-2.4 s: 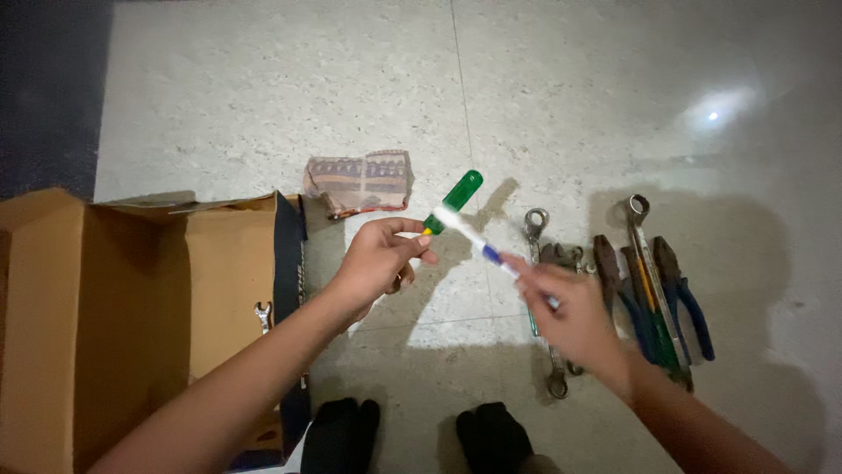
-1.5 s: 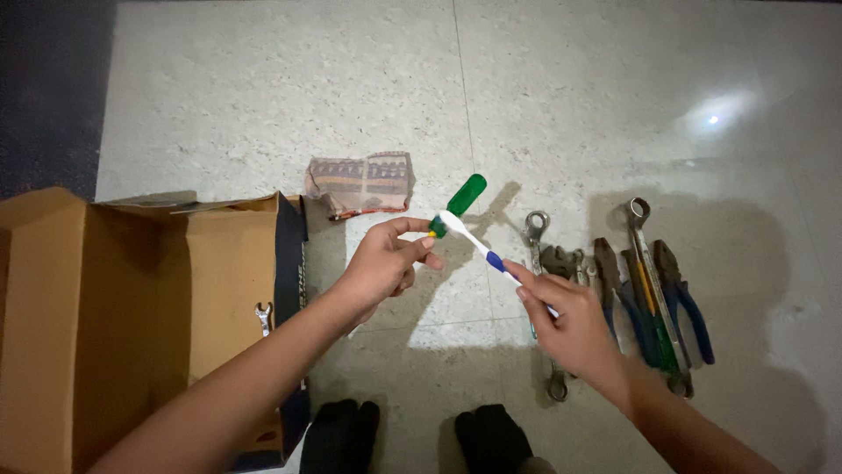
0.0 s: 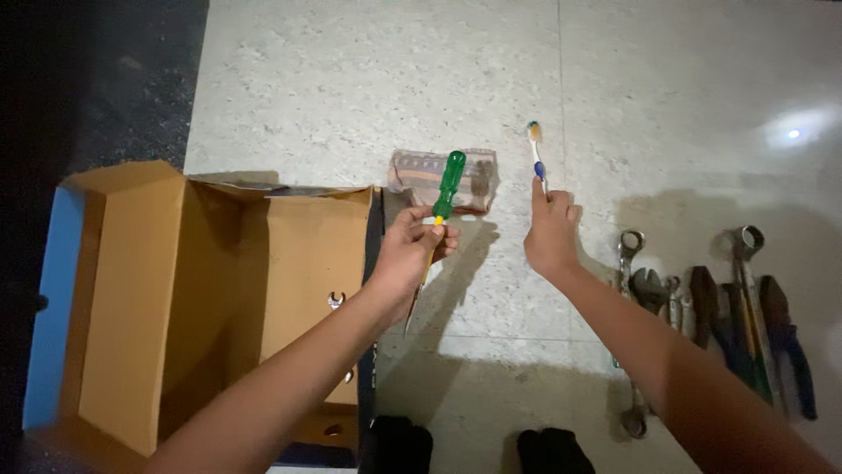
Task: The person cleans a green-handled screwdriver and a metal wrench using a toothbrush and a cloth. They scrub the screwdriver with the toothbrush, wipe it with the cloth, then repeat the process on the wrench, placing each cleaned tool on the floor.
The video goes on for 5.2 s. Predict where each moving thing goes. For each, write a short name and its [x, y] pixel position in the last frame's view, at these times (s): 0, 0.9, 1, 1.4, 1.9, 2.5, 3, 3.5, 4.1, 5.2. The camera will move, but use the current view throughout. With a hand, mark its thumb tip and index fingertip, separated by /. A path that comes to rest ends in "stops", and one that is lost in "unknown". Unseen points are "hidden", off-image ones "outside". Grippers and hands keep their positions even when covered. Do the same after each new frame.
green-handled screwdriver with yellow shaft: [435, 226] [426, 224] [427, 224] [438, 221] [493, 228] [545, 261] [549, 267] [536, 269] [534, 272] [552, 273]
patterned pinkish cloth: [439, 179] [448, 169] [450, 172] [478, 221] [619, 229] [627, 244] [623, 251] [619, 253] [625, 250] [648, 312]
left hand: [439, 226]/[437, 212] [427, 225]/[428, 209] [428, 228]/[429, 209] [438, 228]/[439, 208] [495, 234]/[498, 217] [547, 269]/[556, 256] [549, 276]/[560, 264] [535, 279]/[545, 269] [533, 281]/[540, 272] [553, 285]/[554, 290]
right hand: [543, 229]/[539, 184] [443, 214]/[419, 176] [446, 208]/[440, 179] [483, 205]/[484, 178] [630, 235]/[636, 205] [637, 278]/[614, 234] [608, 279]/[581, 251] [587, 284]/[565, 252] [601, 272]/[574, 247] [625, 280]/[613, 271]

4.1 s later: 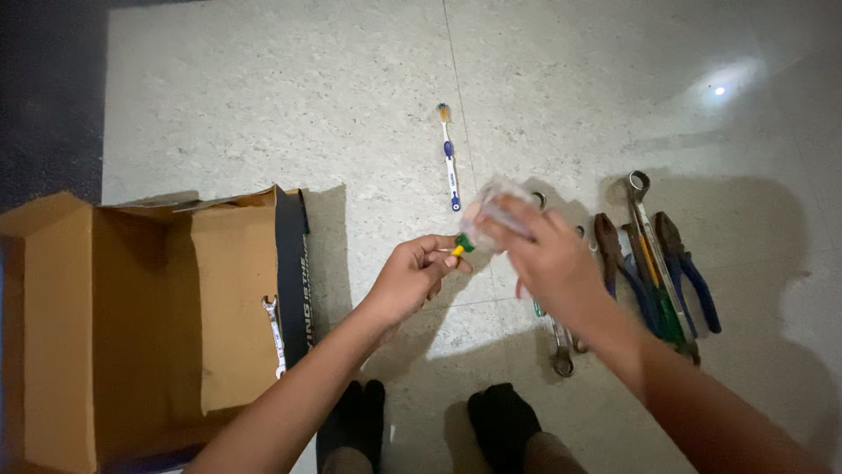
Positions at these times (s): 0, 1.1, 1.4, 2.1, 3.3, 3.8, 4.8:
green-handled screwdriver with yellow shaft: [455, 253] [471, 251] [474, 255] [467, 243] [467, 235] [463, 235] [451, 239]
patterned pinkish cloth: [499, 213] [539, 269] [564, 244] [550, 233] [518, 200] [518, 193] [494, 204]
left hand: [453, 261]/[462, 252] [471, 261]/[477, 267] [470, 260]/[475, 278] [460, 249]/[465, 258] [462, 244]/[463, 266] [460, 243]/[463, 262] [456, 249]/[449, 242]
right hand: [511, 241]/[481, 222] [536, 246]/[526, 239] [566, 220]/[555, 212] [554, 229]/[557, 188] [526, 234]/[496, 203] [527, 225]/[485, 206] [503, 240]/[465, 213]

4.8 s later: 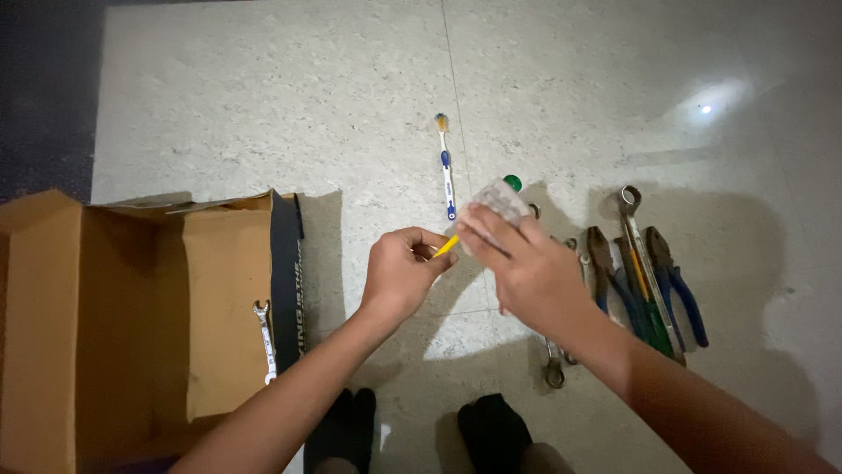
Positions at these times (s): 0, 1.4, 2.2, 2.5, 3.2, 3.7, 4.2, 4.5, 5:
green-handled screwdriver with yellow shaft: [447, 246] [445, 244] [448, 250] [453, 250] [483, 253] [484, 270] [481, 235] [473, 213] [479, 219]
patterned pinkish cloth: [492, 213] [483, 208] [519, 229] [540, 248] [529, 281] [529, 285] [549, 275] [549, 255] [504, 226]
left hand: [452, 257]/[446, 249] [450, 261]/[444, 260] [449, 263]/[443, 256] [456, 262]/[451, 255] [483, 254]/[484, 257] [472, 259]/[488, 212] [436, 245]/[430, 224] [441, 239]/[430, 229] [451, 250]/[457, 251]
right hand: [500, 249]/[463, 222] [493, 248]/[449, 220] [530, 204]/[492, 182] [536, 220]/[526, 217] [491, 226]/[488, 231] [484, 241]/[482, 250] [543, 273]/[535, 246] [540, 222]/[538, 208] [507, 255]/[495, 217]

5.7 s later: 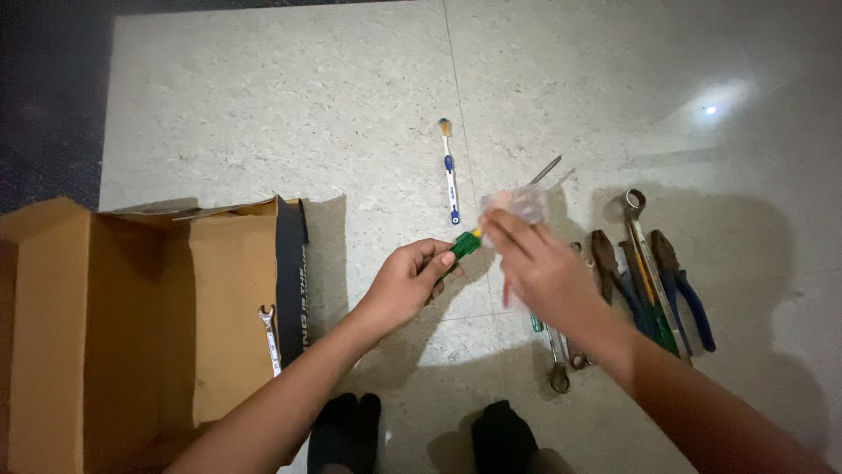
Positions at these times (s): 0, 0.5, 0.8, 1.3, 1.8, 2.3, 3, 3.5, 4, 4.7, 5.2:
green-handled screwdriver with yellow shaft: [484, 226] [483, 226] [485, 225] [473, 213] [469, 211] [473, 220] [481, 221] [477, 216] [478, 223] [473, 217] [474, 226]
patterned pinkish cloth: [513, 213] [517, 210] [529, 205] [562, 230] [549, 212] [489, 206] [534, 166] [472, 217] [512, 186] [472, 218] [518, 180]
left hand: [452, 257]/[462, 261] [449, 257]/[458, 262] [445, 249]/[455, 273] [450, 259]/[450, 262] [446, 254]/[447, 264] [447, 258]/[456, 266] [446, 261]/[462, 268] [449, 266]/[451, 254] [450, 266]/[467, 278] [442, 260]/[457, 255] [442, 264]/[460, 271]
right hand: [510, 257]/[488, 220] [507, 251]/[499, 225] [531, 242]/[517, 207] [583, 207]/[566, 197] [550, 212]/[557, 174] [511, 222]/[473, 213] [558, 193]/[528, 166] [497, 262]/[467, 236] [531, 222]/[498, 197] [496, 264]/[467, 241] [533, 214]/[499, 184]

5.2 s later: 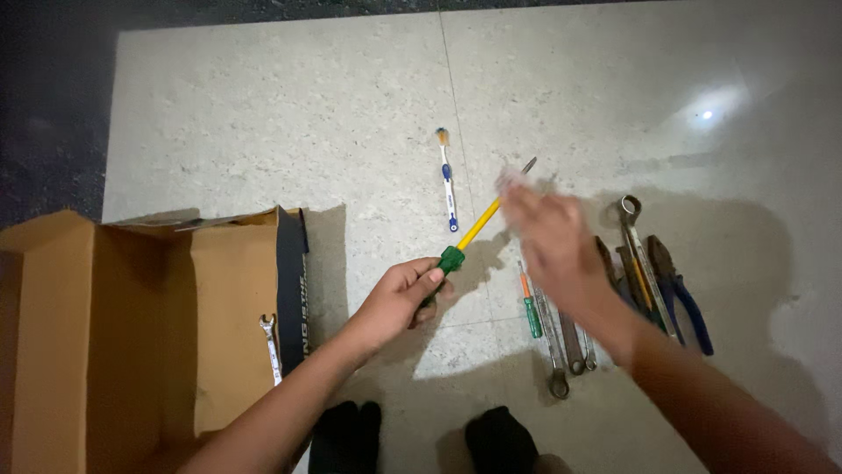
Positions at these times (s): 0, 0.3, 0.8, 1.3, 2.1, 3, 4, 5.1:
patterned pinkish cloth: [514, 187] [497, 199] [474, 226] [484, 216] [480, 223] [543, 214] [496, 276] [495, 275]
left hand: [442, 271]/[459, 277] [454, 278]/[448, 259] [440, 270]/[450, 272] [445, 275]/[440, 257] [436, 260]/[449, 284] [435, 259]/[456, 274] [444, 257]/[450, 283] [443, 263]/[454, 284]
right hand: [530, 221]/[496, 191] [514, 234]/[483, 207] [488, 272]/[462, 245] [505, 255]/[470, 221] [508, 251]/[467, 224] [552, 188]/[554, 159] [509, 225]/[483, 231] [510, 219]/[493, 234]

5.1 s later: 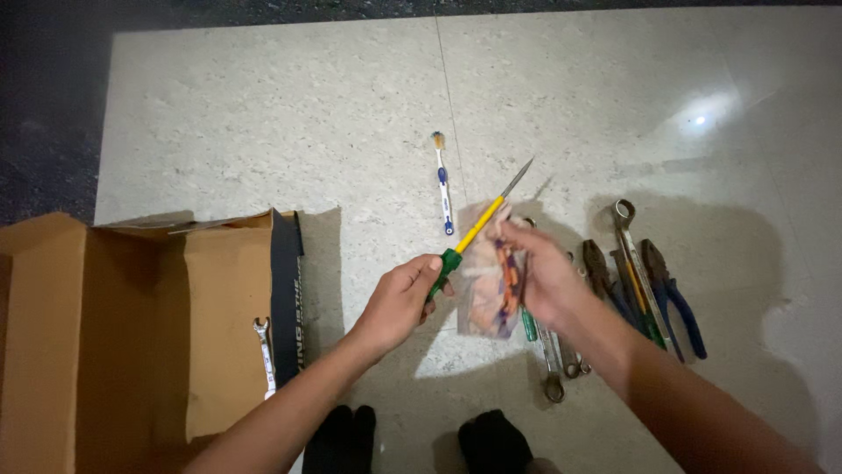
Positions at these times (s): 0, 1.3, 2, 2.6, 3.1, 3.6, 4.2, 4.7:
green-handled screwdriver with yellow shaft: [472, 233] [475, 236] [465, 252] [390, 231] [348, 232] [338, 232] [357, 223] [412, 215]
patterned pinkish cloth: [491, 276] [475, 290] [544, 211] [485, 194] [405, 188] [358, 203] [350, 207] [353, 208]
left hand: [439, 265]/[450, 286] [462, 262]/[446, 271] [451, 280]/[438, 286] [384, 256]/[380, 236] [340, 257]/[346, 244] [329, 255]/[337, 241] [351, 247]/[356, 234] [411, 248]/[415, 229]
right hand: [506, 221]/[489, 236] [476, 243]/[469, 248] [557, 171]/[545, 193] [503, 168]/[507, 160] [412, 174]/[420, 164] [382, 189]/[376, 176] [393, 211]/[389, 199] [416, 232]/[407, 223]

